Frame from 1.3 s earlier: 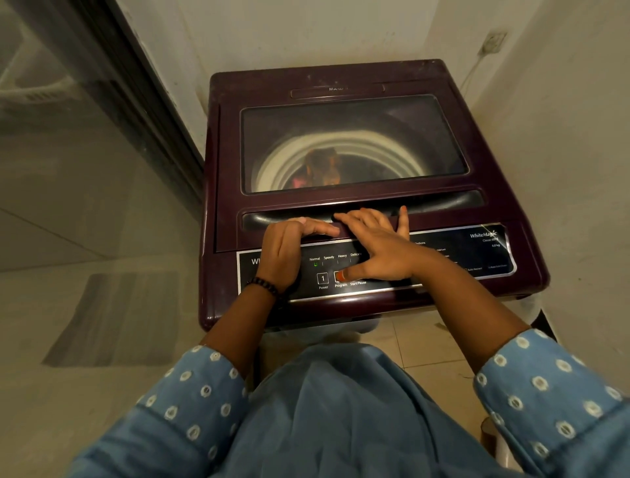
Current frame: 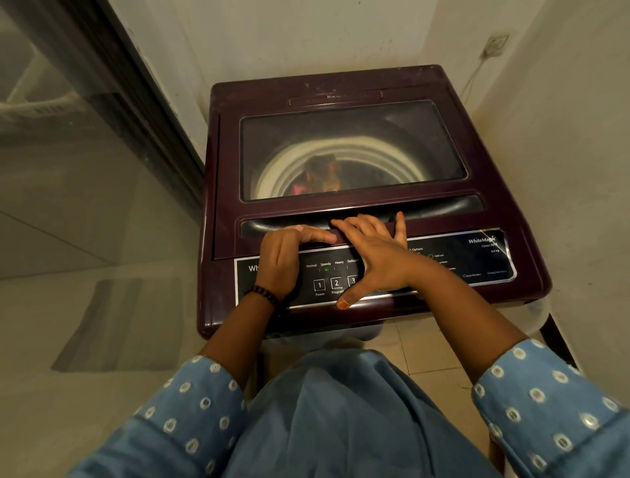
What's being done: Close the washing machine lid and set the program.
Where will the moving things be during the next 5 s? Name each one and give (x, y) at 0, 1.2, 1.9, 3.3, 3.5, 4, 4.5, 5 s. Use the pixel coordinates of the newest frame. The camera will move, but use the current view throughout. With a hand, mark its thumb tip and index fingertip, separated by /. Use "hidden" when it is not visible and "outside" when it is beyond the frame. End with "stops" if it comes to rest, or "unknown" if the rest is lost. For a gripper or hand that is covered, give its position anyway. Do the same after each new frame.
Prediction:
left hand: (294, 226)/(332, 235) (390, 215)/(420, 230) (385, 213)/(414, 233) (317, 242)/(352, 254) (312, 243)/(347, 248) (308, 241)/(343, 244) stops
right hand: (337, 304)/(333, 217) (416, 254)/(414, 212) (412, 252)/(413, 210) (368, 277)/(376, 215) (352, 279)/(360, 216) (348, 279)/(353, 220) (346, 279)/(351, 220) (345, 302)/(353, 219)

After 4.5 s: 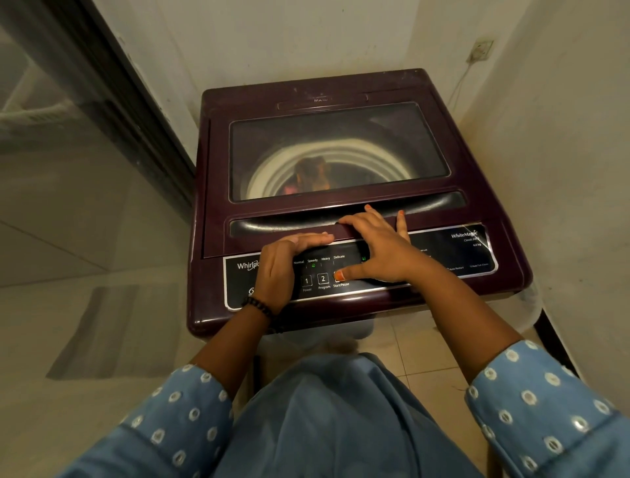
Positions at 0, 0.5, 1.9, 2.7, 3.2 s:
left hand: (294, 238)/(330, 238) (293, 236)/(330, 236) (293, 236)/(330, 237) (316, 237)/(318, 208) (340, 241)/(316, 207)
right hand: (333, 273)/(337, 217) (332, 296)/(339, 216) (333, 299)/(338, 214) (334, 299)/(342, 211) (342, 272)/(350, 219)

